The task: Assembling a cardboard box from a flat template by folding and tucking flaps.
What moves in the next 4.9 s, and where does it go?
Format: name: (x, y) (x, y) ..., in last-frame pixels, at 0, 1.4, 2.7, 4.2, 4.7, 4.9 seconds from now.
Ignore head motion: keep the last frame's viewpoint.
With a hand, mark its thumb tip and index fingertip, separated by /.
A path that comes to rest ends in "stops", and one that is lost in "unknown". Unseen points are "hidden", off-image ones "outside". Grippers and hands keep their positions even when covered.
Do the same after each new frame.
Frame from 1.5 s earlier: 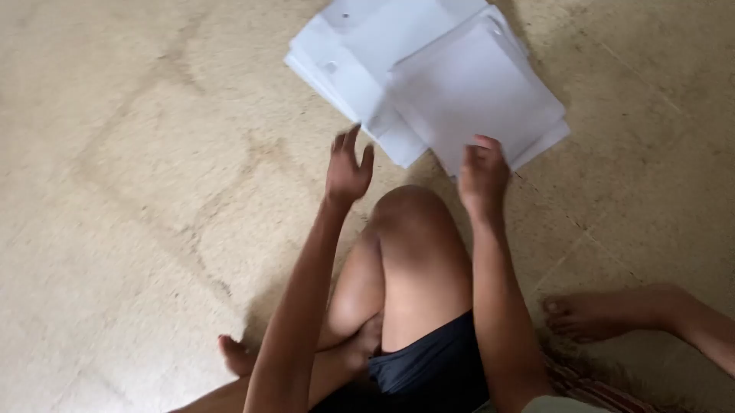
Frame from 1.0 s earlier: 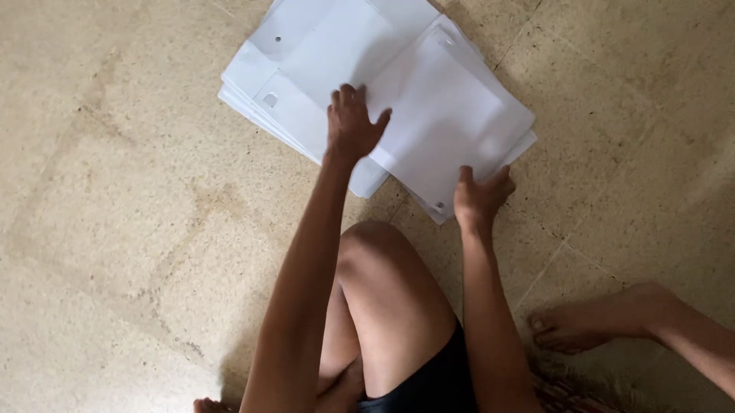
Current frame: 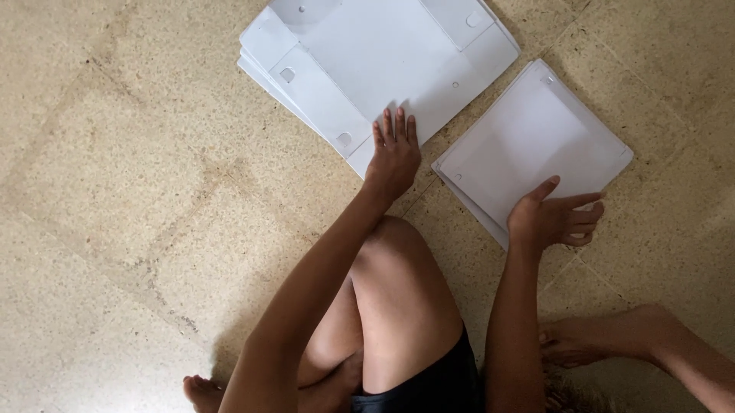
white and grey cardboard box template: (381, 60) (181, 250) (177, 271) (178, 273) stops
left hand: (411, 156)/(411, 119) (158, 325)/(161, 323) (210, 285)/(200, 261) (182, 299)/(159, 288) (164, 329)/(139, 309) (170, 310)/(171, 289)
right hand: (559, 180)/(601, 195) (288, 232)/(309, 195) (226, 298)/(216, 278) (205, 287)/(191, 254) stops

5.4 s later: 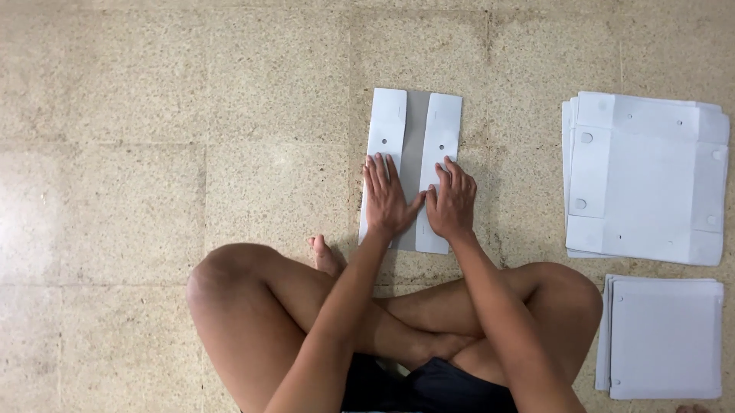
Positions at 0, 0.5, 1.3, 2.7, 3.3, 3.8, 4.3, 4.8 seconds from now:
white and grey cardboard box template: (411, 170) (411, 170) (410, 171) (418, 175) (418, 177) (416, 167) (395, 168) (395, 170)
left hand: (426, 189)/(389, 158) (426, 189)/(390, 159) (425, 190)/(389, 157) (374, 185)/(361, 161) (399, 211)/(364, 159) (389, 195)/(361, 153) (400, 227)/(384, 176) (399, 198)/(379, 165)
right hand: (432, 187)/(436, 167) (434, 147)/(439, 124) (431, 235)/(436, 202) (409, 234)/(449, 187) (409, 234)/(448, 186) (415, 214)/(446, 190) (419, 225)/(411, 205) (424, 200)/(449, 175)

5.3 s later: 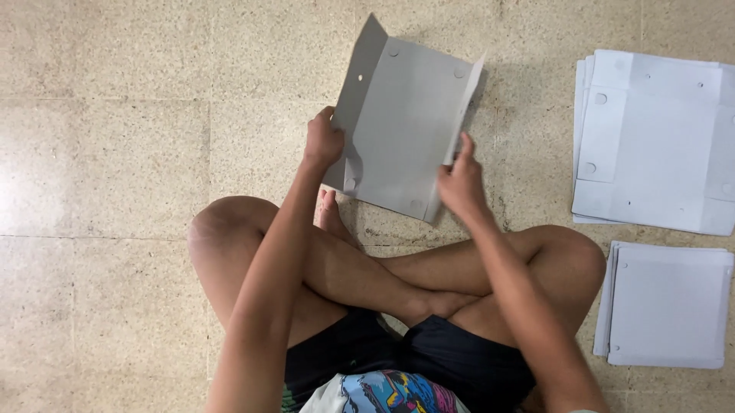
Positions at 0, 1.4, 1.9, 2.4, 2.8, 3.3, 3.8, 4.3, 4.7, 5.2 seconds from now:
white and grey cardboard box template: (402, 126) (413, 136) (410, 133) (410, 131) (412, 128) (421, 126) (422, 122) (421, 116) stops
left hand: (341, 129)/(340, 113) (355, 165)/(353, 156) (351, 161)/(349, 153) (350, 171)/(350, 163) (372, 199)/(357, 158) (379, 216)/(363, 151) (383, 195)/(365, 153) (376, 180)/(393, 159) (393, 171)/(393, 156) (396, 168)/(358, 127)
right hand: (442, 174)/(464, 137) (460, 218)/(481, 164) (477, 212)/(472, 183) (476, 163)/(477, 149) (470, 192)/(466, 171) (435, 232)/(468, 168) (434, 215)/(474, 156) (455, 180)/(446, 156) (408, 172)/(464, 150) (406, 176)/(475, 143)

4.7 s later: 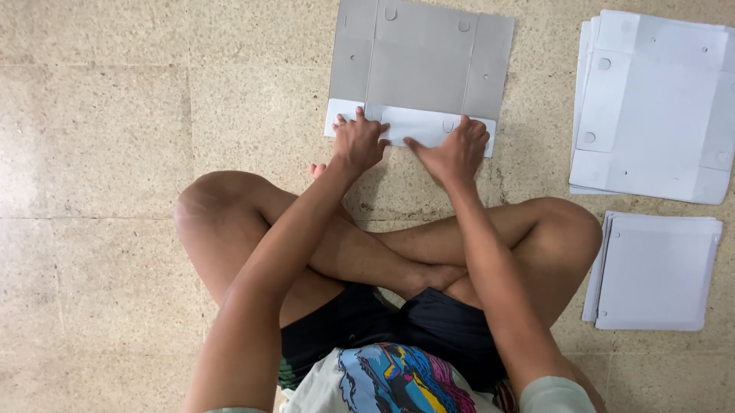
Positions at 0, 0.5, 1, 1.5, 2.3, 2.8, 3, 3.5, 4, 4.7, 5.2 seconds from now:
white and grey cardboard box template: (418, 83) (417, 78) (417, 78) (417, 78) (405, 91) (410, 82) (406, 84) (409, 83) (424, 100) (410, 102) (407, 101)
left hand: (387, 143)/(387, 126) (391, 139)/(350, 95) (382, 135)/(355, 90) (379, 137)/(352, 99) (385, 134)/(370, 121) (384, 124)/(377, 103) (384, 133)/(382, 105) (413, 163)/(429, 139) (412, 171)/(421, 145) (411, 173)/(427, 133) (423, 177)/(427, 130)
right hand: (404, 143)/(462, 119) (402, 147)/(474, 111) (433, 143)/(503, 101) (426, 146)/(496, 100) (410, 174)/(406, 159) (473, 141)/(516, 116) (454, 152)/(455, 135) (446, 158)/(448, 136) (464, 140)/(497, 115) (453, 144)/(451, 116) (463, 97)/(455, 67)

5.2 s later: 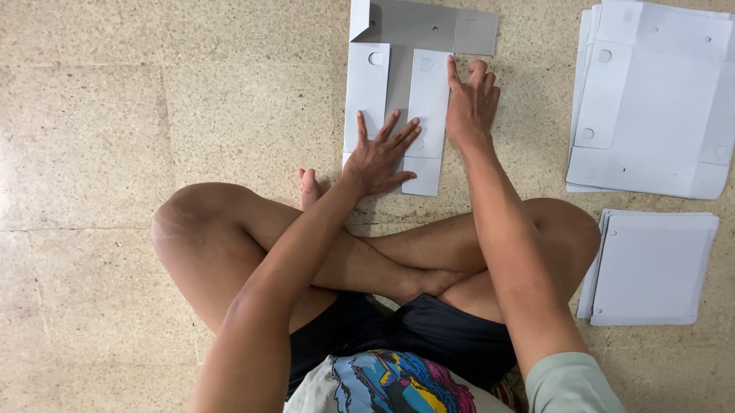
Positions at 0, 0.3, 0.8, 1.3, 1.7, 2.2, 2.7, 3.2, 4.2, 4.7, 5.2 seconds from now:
left hand: (417, 177)/(421, 127) (418, 171)/(423, 126) (420, 171)/(424, 128) (419, 174)/(424, 125) (419, 174)/(423, 125) (339, 32)/(331, 8) (390, 48)/(373, 4) (310, 83)/(356, 41) (328, 126)/(321, 117) (332, 164)/(328, 159) (339, 115)/(295, 101)
right hand: (459, 91)/(451, 59) (455, 126)/(448, 93) (464, 129)/(455, 88) (480, 51)/(512, 38) (428, 55)/(451, 20) (418, 62)/(446, 22) (418, 55)/(445, 14) (488, 111)/(518, 59) (424, 207)/(443, 158) (428, 191)/(448, 165) (457, 129)/(465, 150)

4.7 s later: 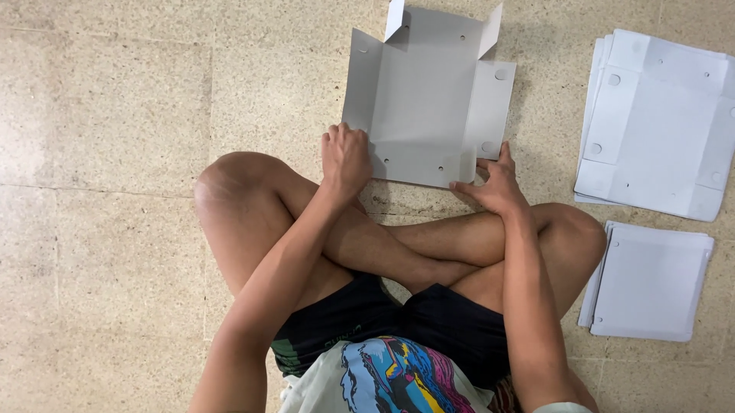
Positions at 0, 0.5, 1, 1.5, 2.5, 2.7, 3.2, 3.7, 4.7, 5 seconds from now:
white and grey cardboard box template: (425, 99) (429, 91) (439, 77) (440, 95) (416, 89) (409, 88) (404, 94) (408, 94) (420, 98) (420, 99)
left hand: (359, 156)/(356, 151) (375, 108)/(334, 93) (391, 133)/(362, 92) (389, 158)/(407, 105) (413, 177)/(419, 159) (393, 175)/(402, 165) (366, 167)/(371, 166) (381, 171)/(393, 160) (401, 164)/(417, 158) (400, 163)/(408, 166)
right hand: (450, 186)/(468, 166) (480, 133)/(486, 152) (457, 137)/(464, 149) (441, 175)/(454, 160) (437, 191)/(417, 169) (483, 158)/(488, 140) (487, 147)/(487, 137) (460, 147)/(452, 137) (470, 151)/(481, 130) (468, 156)/(483, 131)

